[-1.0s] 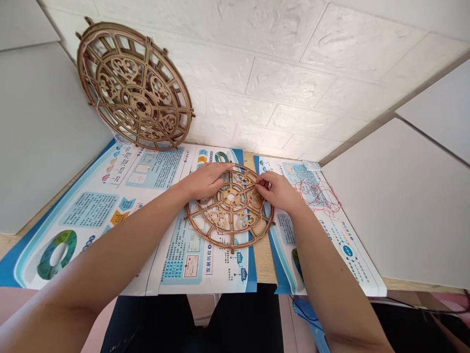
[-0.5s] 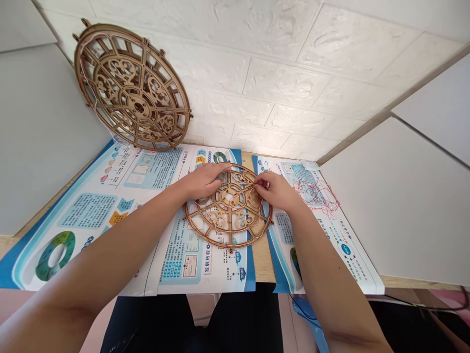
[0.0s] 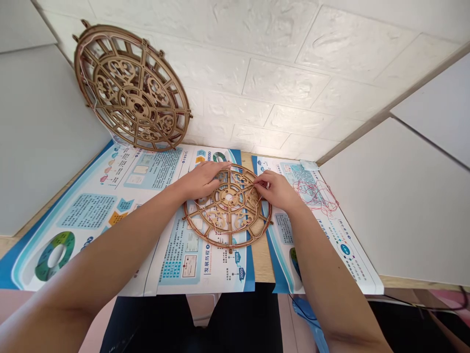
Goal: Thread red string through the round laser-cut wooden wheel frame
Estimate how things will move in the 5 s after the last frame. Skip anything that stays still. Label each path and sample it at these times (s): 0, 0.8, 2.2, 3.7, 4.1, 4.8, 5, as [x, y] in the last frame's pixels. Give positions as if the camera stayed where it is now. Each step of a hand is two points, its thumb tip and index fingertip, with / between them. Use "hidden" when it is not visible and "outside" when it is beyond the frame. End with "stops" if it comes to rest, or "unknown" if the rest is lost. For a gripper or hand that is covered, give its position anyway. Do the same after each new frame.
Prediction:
left hand: [218, 180]/[232, 166] [203, 161]/[211, 153] [204, 163]/[210, 154] [203, 164]/[207, 165] [198, 165]/[201, 167] [193, 164]/[202, 160] [193, 164]/[204, 161]
right hand: [257, 184]/[252, 186] [260, 208]/[257, 207] [265, 214]/[265, 216] [260, 211]/[260, 207] [263, 183]/[265, 185] stops

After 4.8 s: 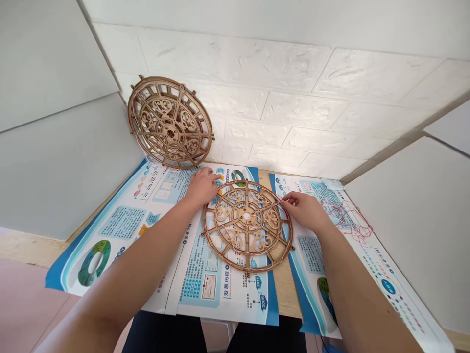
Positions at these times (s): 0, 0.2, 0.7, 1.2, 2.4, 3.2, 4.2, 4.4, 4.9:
left hand: [212, 182]/[220, 178] [213, 182]/[223, 179] [214, 175]/[220, 170] [222, 174]/[221, 178] [212, 181]/[224, 175] [215, 170]/[218, 167] [182, 151]/[209, 160] [177, 151]/[207, 156] [196, 165]/[201, 163]

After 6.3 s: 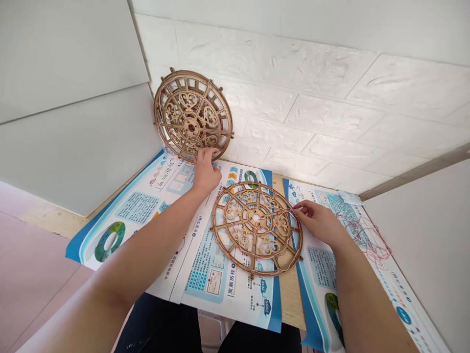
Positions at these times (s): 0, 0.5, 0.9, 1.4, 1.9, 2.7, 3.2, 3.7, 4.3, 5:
round laser-cut wooden wheel frame: [256, 226] [256, 226] [256, 226] [257, 227] [257, 226] [256, 226] [257, 225] [257, 225] [257, 225] [273, 211]
left hand: [214, 169]/[218, 152] [226, 172]/[231, 169] [227, 180]/[233, 175] [227, 181]/[234, 178] [227, 177]/[233, 176] [223, 175]/[226, 180] [234, 182]/[227, 189] [237, 194]/[230, 190] [237, 187]/[228, 194] [240, 172]/[235, 166]
right hand: [293, 210]/[293, 211] [294, 209]/[293, 212] [294, 209]/[293, 212] [294, 210]/[293, 211] [294, 209]/[293, 211] [294, 209]/[293, 211] [296, 208]/[297, 204] [295, 208]/[294, 204] [294, 208]/[296, 206] [309, 194]/[317, 192]

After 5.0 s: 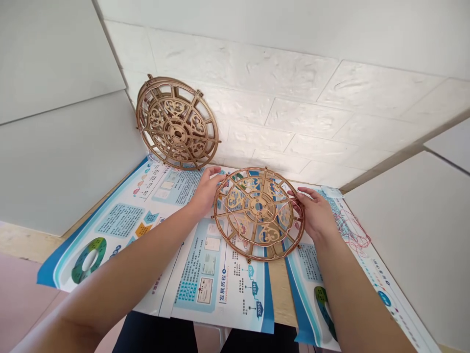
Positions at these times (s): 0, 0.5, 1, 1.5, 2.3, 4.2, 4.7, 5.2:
round laser-cut wooden wheel frame: [259, 212] [271, 198] [262, 197] [263, 193] [267, 197] [263, 195] [262, 191] [263, 189]
left hand: [225, 175]/[220, 170] [242, 191]/[240, 186] [241, 187]/[237, 185] [241, 187]/[237, 185] [246, 200]/[243, 188] [243, 196]/[239, 184] [242, 193]/[238, 180] [241, 191]/[238, 181]
right hand: [292, 192]/[299, 189] [315, 184]/[319, 186] [297, 188]/[295, 188] [240, 198]/[237, 199] [247, 198]/[244, 203] unknown

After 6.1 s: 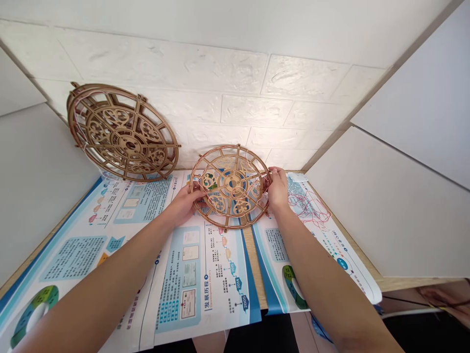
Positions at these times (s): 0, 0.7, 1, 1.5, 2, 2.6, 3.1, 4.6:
right hand: [273, 165]/[268, 170] [268, 167]/[267, 170] [267, 168]/[267, 171] [264, 169]/[266, 171] stops

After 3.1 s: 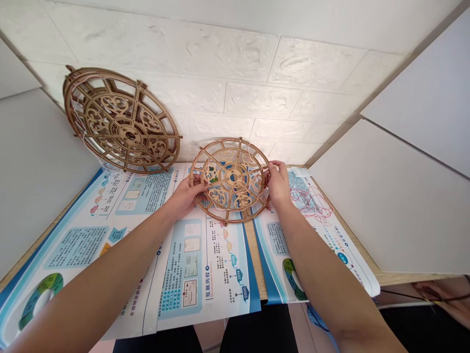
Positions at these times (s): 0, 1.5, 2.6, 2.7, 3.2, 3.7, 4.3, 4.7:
left hand: [211, 187]/[205, 181] [212, 189]/[205, 181] [211, 184]/[203, 172] stops
right hand: [268, 162]/[268, 165] [266, 163]/[267, 166] [260, 176]/[272, 143] [257, 185]/[268, 145] [258, 191]/[263, 150] [258, 190]/[261, 151] [260, 192]/[260, 164] [260, 191]/[262, 165]

